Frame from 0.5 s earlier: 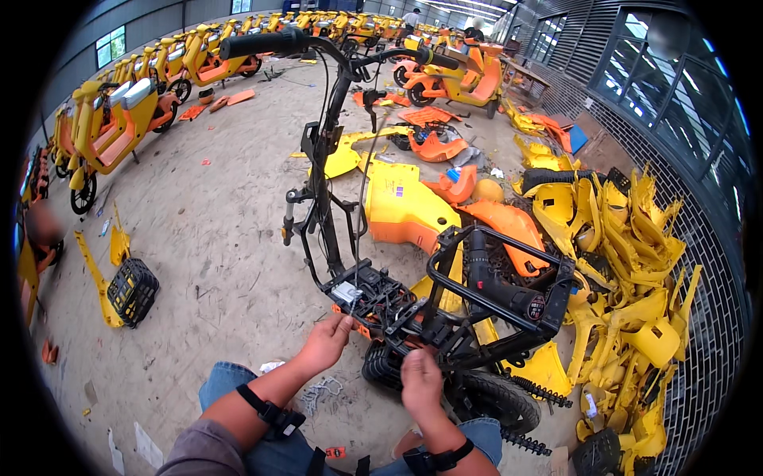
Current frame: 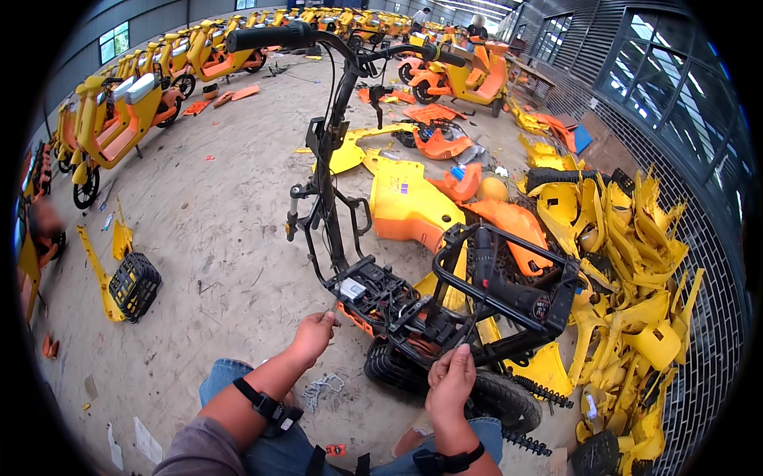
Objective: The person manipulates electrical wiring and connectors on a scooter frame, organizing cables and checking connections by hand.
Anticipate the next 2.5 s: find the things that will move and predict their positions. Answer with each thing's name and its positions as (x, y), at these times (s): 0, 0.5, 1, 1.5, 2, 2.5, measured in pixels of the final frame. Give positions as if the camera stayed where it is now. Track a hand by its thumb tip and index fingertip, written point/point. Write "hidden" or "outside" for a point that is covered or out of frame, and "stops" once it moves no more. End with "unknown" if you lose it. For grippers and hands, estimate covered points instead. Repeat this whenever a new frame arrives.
long black cable: (391, 345) (383, 335) (372, 322) (370, 296) (490, 98) (466, 238)
left hand: (335, 310)/(341, 322) (353, 317)/(356, 323) (370, 331)/(376, 341) (361, 319)/(372, 330) (352, 317)/(367, 321) (367, 327)/(378, 326)
right hand: (463, 346)/(445, 362) (420, 352)/(412, 370) (392, 355)/(389, 374) (385, 353)/(379, 373) (480, 357)/(456, 366) (413, 389)/(415, 379)

